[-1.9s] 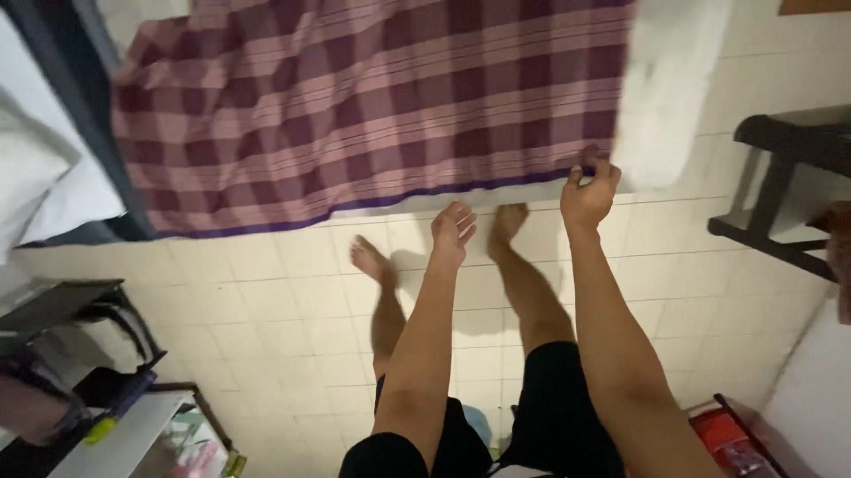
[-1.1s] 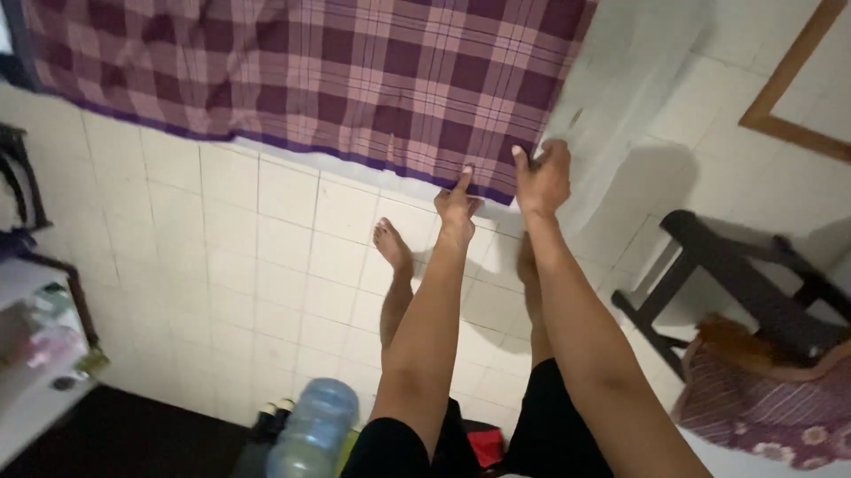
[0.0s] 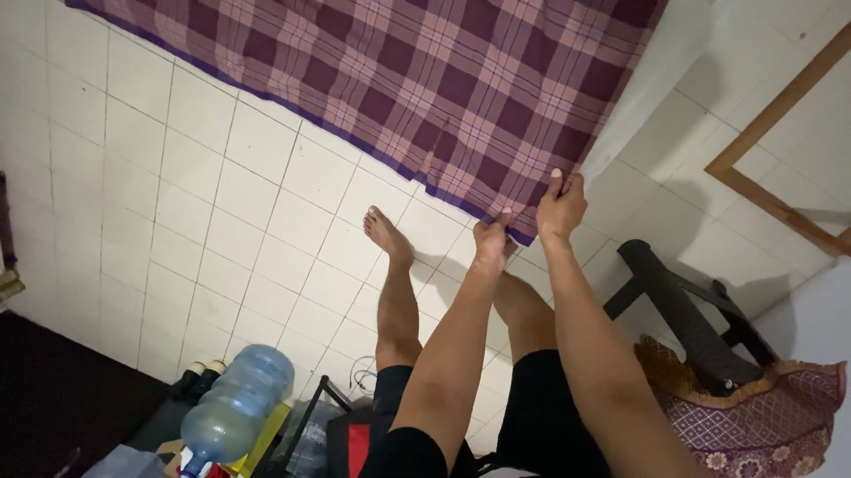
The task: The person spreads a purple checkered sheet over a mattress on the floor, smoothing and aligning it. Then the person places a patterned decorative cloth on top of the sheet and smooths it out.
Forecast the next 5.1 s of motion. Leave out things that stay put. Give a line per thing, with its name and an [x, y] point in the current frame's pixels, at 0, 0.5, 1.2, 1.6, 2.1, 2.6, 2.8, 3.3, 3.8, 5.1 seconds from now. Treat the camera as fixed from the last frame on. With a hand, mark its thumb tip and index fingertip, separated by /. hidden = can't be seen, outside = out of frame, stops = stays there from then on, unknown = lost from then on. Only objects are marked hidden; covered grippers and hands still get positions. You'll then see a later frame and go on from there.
purple checkered sheet: [432, 80] [425, 78] [427, 70] outside outside outside outside [454, 18] [444, 30] [518, 26]
left hand: [466, 207]/[459, 212] [408, 210]/[404, 219] [416, 221]/[412, 220] [434, 262]/[434, 256] [246, 208]/[252, 202] [127, 38]/[122, 34] outside/[98, 4] outside outside outside
right hand: [560, 170]/[562, 182] [552, 188]/[556, 201] [557, 213]/[566, 212] [491, 246]/[495, 240] [322, 161]/[326, 156] outside outside outside outside outside

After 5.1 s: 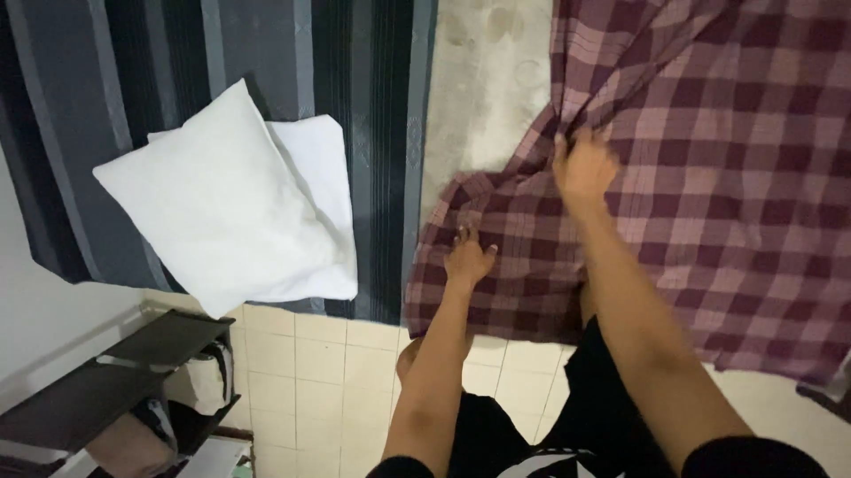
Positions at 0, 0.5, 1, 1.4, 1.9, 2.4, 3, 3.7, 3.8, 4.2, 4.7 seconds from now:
purple checkered sheet: [672, 193] [679, 158] [667, 162] [662, 154] [640, 147] [634, 145] [643, 165] [622, 156] [621, 155] [604, 119] [655, 101]
left hand: [496, 250]/[475, 227] [529, 106]/[486, 89] [500, 86]/[489, 92] [481, 99]/[471, 94] [473, 110]/[466, 94] [442, 157]/[433, 164] [416, 166]/[418, 171] [553, 60]/[541, 50] [566, 38]/[556, 24] outside outside
right hand: [557, 144]/[574, 146] outside/[576, 5] [546, 24]/outside [517, 48]/[506, 37] [468, 61]/[459, 21] [469, 102]/[444, 79] [437, 148]/[423, 109] outside outside outside outside

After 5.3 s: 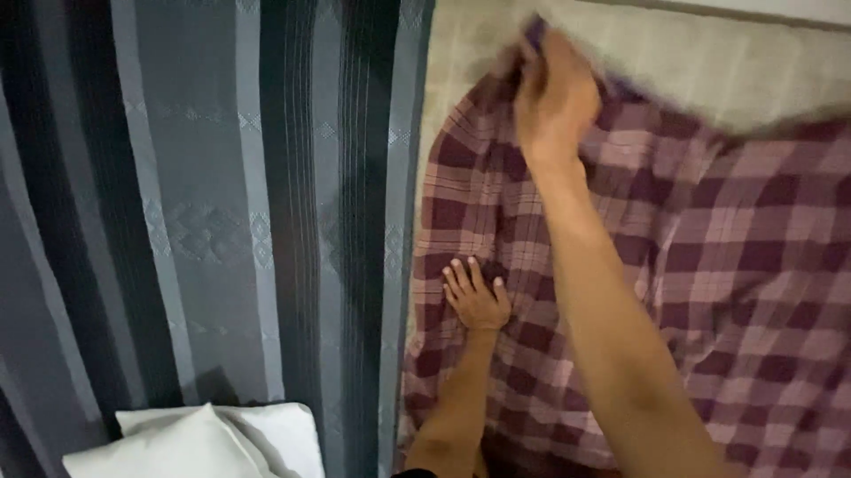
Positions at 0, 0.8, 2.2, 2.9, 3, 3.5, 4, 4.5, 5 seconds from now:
purple checkered sheet: [638, 285] [598, 246] [585, 233] [578, 226] [582, 241] [651, 265] [723, 264] [708, 237] [724, 243]
left hand: [497, 279]/[468, 258] [498, 279]/[472, 260] [505, 280]/[478, 260] [496, 280]/[470, 262] [495, 280]/[469, 261] [487, 278]/[459, 258] [646, 150]/[672, 83] [735, 97]/[708, 67] [734, 139]/[739, 101]
right hand: [530, 57]/[537, 53] [419, 103]/[416, 120] [480, 118]/[521, 111] [530, 67]/[566, 24] [555, 86]/[601, 55] [681, 138]/[728, 67] [794, 144]/[814, 123] [753, 149]/[768, 140] [763, 144]/[778, 136]

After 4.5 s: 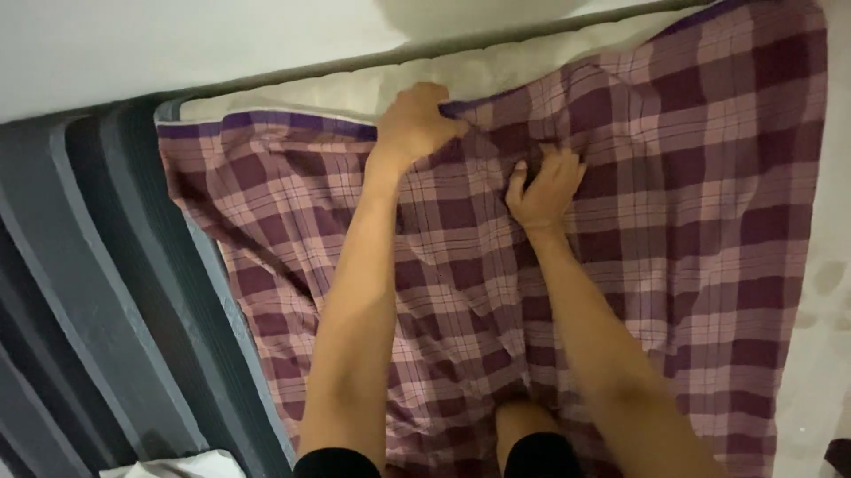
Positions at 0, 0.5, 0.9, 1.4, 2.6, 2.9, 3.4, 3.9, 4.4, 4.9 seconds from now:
purple checkered sheet: [499, 259] [517, 261] [532, 260] [583, 242] [576, 242] [531, 246] [503, 252] [475, 253] stops
left hand: [467, 129]/[441, 106] [501, 160]/[487, 127] [508, 156]/[481, 124] [585, 108]/[564, 65] [446, 180]/[422, 157] [407, 171]/[359, 153] [405, 163]/[364, 144] [403, 146]/[364, 124] [328, 179]/[313, 157] [297, 175]/[261, 157]
right hand: [524, 164]/[540, 150] [531, 158]/[542, 146] [636, 104]/[630, 104] [763, 93]/[782, 88] [677, 84]/[701, 53] [505, 131]/[529, 84] [488, 141]/[515, 96] [451, 135]/[476, 97] [453, 127]/[475, 84] [370, 178]/[370, 141]

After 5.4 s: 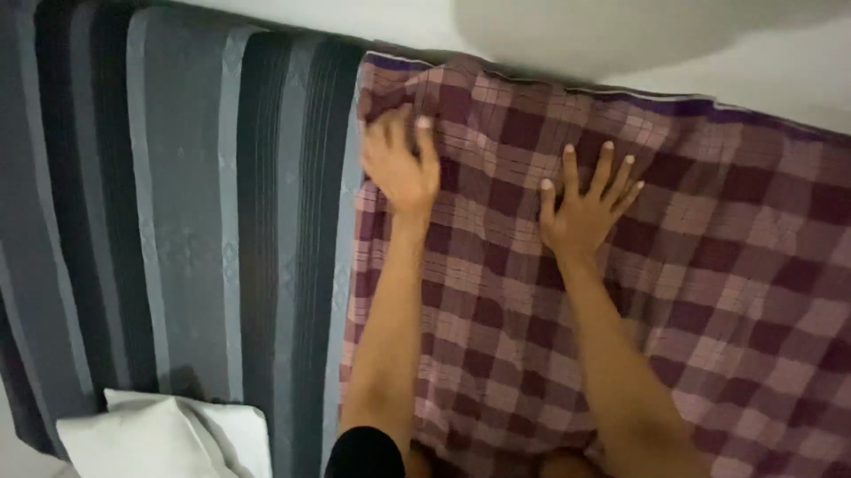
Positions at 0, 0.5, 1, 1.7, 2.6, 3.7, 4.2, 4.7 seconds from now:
purple checkered sheet: [605, 279] [511, 267] [512, 242] [524, 251] [513, 304] [523, 267] [506, 302] [495, 350]
left hand: [427, 118]/[412, 105] [393, 161]/[360, 137] [399, 161]/[364, 139] [370, 153]/[367, 151] [365, 218]/[352, 201] [374, 295]/[363, 312] [368, 285]/[364, 300] [347, 389]/[348, 401]
right hand: [547, 174]/[572, 139] [534, 159]/[543, 140] [395, 66]/[384, 61] [435, 114]/[459, 76] [401, 190]/[421, 153] [410, 225]/[432, 193] [378, 277]/[375, 249] [373, 272]/[375, 240]

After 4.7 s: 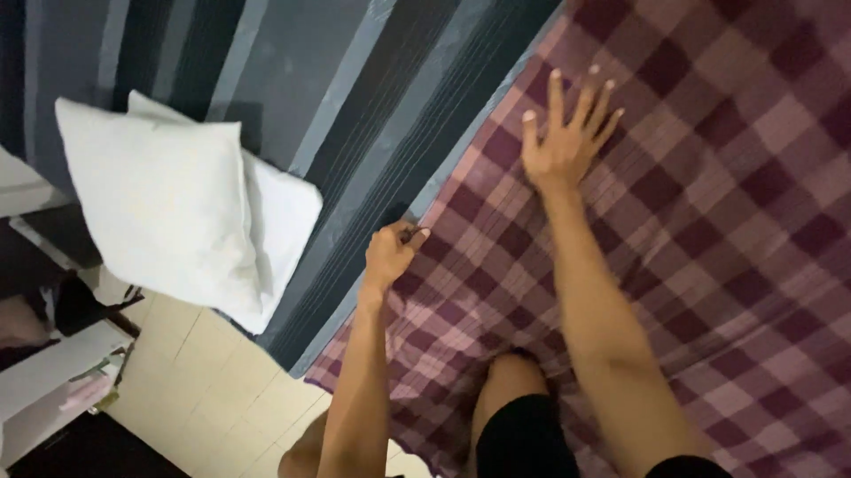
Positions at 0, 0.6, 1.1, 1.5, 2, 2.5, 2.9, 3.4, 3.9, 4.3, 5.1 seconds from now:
purple checkered sheet: [638, 246] [513, 326] [465, 364] [434, 398] [469, 400] [446, 421] [459, 424] [505, 438] [490, 447] [497, 447] [554, 455]
left hand: [425, 229]/[417, 244] [386, 291]/[377, 277] [357, 332]/[346, 329] [326, 369]/[328, 358] [310, 359]/[311, 357] [318, 372]/[324, 368] [339, 379]/[341, 376] [449, 463]/[434, 438] outside outside outside
right hand: [528, 111]/[556, 71] [413, 265]/[425, 244] [413, 261]/[432, 238] [383, 306]/[406, 283] [359, 414]/[364, 393] [368, 406]/[365, 396] [370, 417]/[368, 407] outside outside outside outside

